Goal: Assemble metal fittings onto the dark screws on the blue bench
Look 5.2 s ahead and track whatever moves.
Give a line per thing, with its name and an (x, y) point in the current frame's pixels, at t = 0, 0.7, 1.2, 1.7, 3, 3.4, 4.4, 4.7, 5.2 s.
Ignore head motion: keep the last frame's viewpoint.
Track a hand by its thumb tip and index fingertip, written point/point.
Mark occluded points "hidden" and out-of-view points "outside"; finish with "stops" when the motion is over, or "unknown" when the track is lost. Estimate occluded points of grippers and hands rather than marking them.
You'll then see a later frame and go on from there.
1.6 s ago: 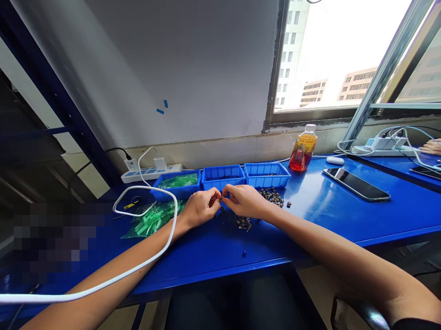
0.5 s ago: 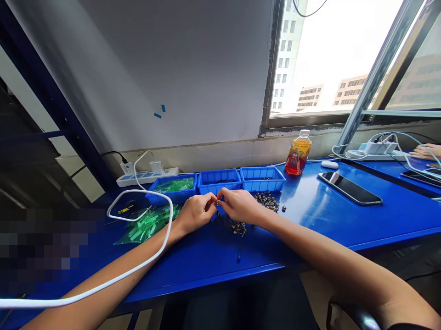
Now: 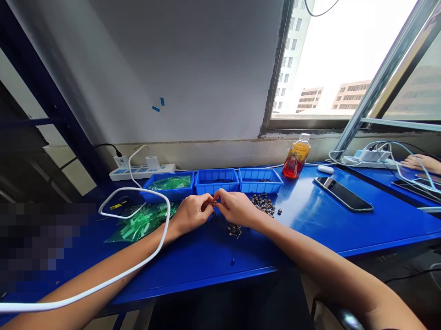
pile of green plastic bags: (141, 223) (141, 223) (141, 223) (141, 223) (141, 223) (141, 223) (165, 222) stops
pile of metal fittings: (263, 204) (263, 204) (263, 204) (263, 204) (263, 204) (263, 204) (261, 207) (259, 209) (245, 215)
left hand: (211, 204)/(211, 210) (211, 205)/(211, 209) (210, 205)/(208, 207) (211, 202)/(210, 203) (198, 195)/(199, 196) (192, 192)/(195, 192) (175, 223)/(174, 207) (177, 228)/(178, 207) (166, 262)/(174, 213)
right hand: (215, 205)/(213, 199) (216, 205)/(214, 198) (214, 206)/(213, 197) (217, 198)/(219, 195) (282, 168)/(277, 169) (273, 170)/(274, 170) (256, 209)/(252, 196) (254, 215)/(248, 197) (233, 218)/(229, 195)

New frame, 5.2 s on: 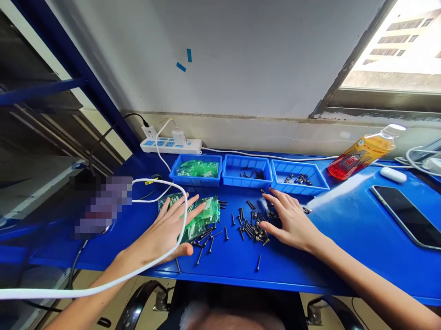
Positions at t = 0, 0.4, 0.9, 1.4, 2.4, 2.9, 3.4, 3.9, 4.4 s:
pile of green plastic bags: (195, 215) (191, 216) (193, 215) (193, 211) (194, 209) (194, 209) (194, 209) (194, 209) (197, 206)
pile of metal fittings: (272, 216) (267, 223) (262, 220) (260, 219) (265, 219) stops
pile of dark screws: (251, 226) (249, 228) (247, 228) (241, 226) (245, 227) stops
left hand: (196, 256)/(202, 205) (171, 245)/(185, 209) (202, 240)/(204, 209) (227, 240)/(229, 217) (181, 296)/(184, 292) unknown
right hand: (261, 223)/(260, 196) (253, 217)/(252, 196) (245, 216)/(239, 199) (244, 235)/(236, 211) (224, 283)/(211, 280) (224, 278)/(212, 275) (227, 271)/(216, 271) (238, 258)/(227, 254) (282, 260)/(283, 207)

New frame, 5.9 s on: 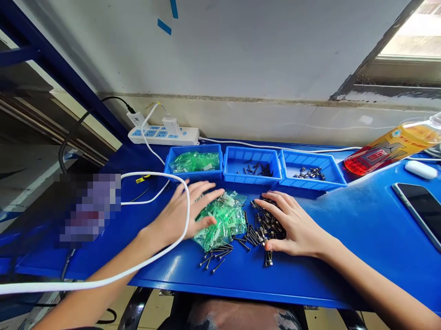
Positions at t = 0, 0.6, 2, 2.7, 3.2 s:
pile of green plastic bags: (217, 218) (214, 219) (231, 219) (253, 227) (259, 230)
pile of metal fittings: (269, 225) (268, 229) (264, 242) (275, 249) (287, 255)
pile of dark screws: (251, 234) (251, 236) (247, 247) (263, 261) (270, 261)
left hand: (213, 220)/(219, 193) (183, 220)/(185, 193) (236, 283)/(243, 212) (261, 288)/(266, 220) (260, 262)/(267, 218)
right hand: (262, 252)/(253, 202) (267, 272)/(252, 207) (245, 284)/(241, 210) (258, 279)/(256, 211) (264, 280)/(272, 219)

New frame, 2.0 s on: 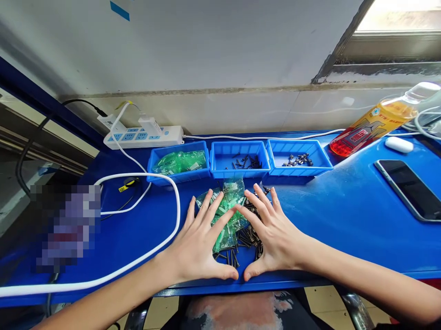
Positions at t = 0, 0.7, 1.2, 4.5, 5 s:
pile of green plastic bags: (225, 216) (248, 222) (254, 228) (246, 251) (246, 251)
pile of metal fittings: (259, 234) (271, 240) (280, 243) (284, 272) (284, 272)
pile of dark screws: (243, 241) (259, 253) (266, 255) (255, 250) (255, 250)
left hand: (235, 278)/(236, 207) (260, 278)/(260, 212) (256, 253)/(260, 210) unknown
right hand: (244, 277)/(234, 206) (256, 270)/(249, 205) (261, 271)/(264, 211) (277, 230)/(257, 231) (270, 182)/(252, 179)

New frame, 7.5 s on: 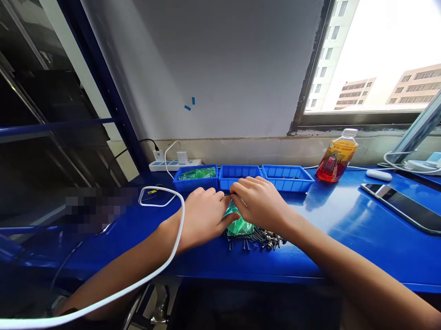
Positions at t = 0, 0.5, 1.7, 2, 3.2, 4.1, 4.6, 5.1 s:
dark screw with metal fitting: (229, 195) (229, 195) (238, 188) (235, 187) (241, 187) hidden hidden hidden
left hand: (234, 214)/(224, 209) (228, 215)/(221, 209) (236, 188)/(235, 195) (234, 188)/(232, 195) (236, 189)/(236, 193) (239, 194)/(238, 197) stops
right hand: (234, 195)/(235, 199) (231, 198)/(232, 202) (241, 190)/(240, 191) (237, 190)/(238, 192) (243, 188)/(244, 189) (260, 173)/(259, 173) (259, 176)/(254, 176) (256, 178)/(253, 176)

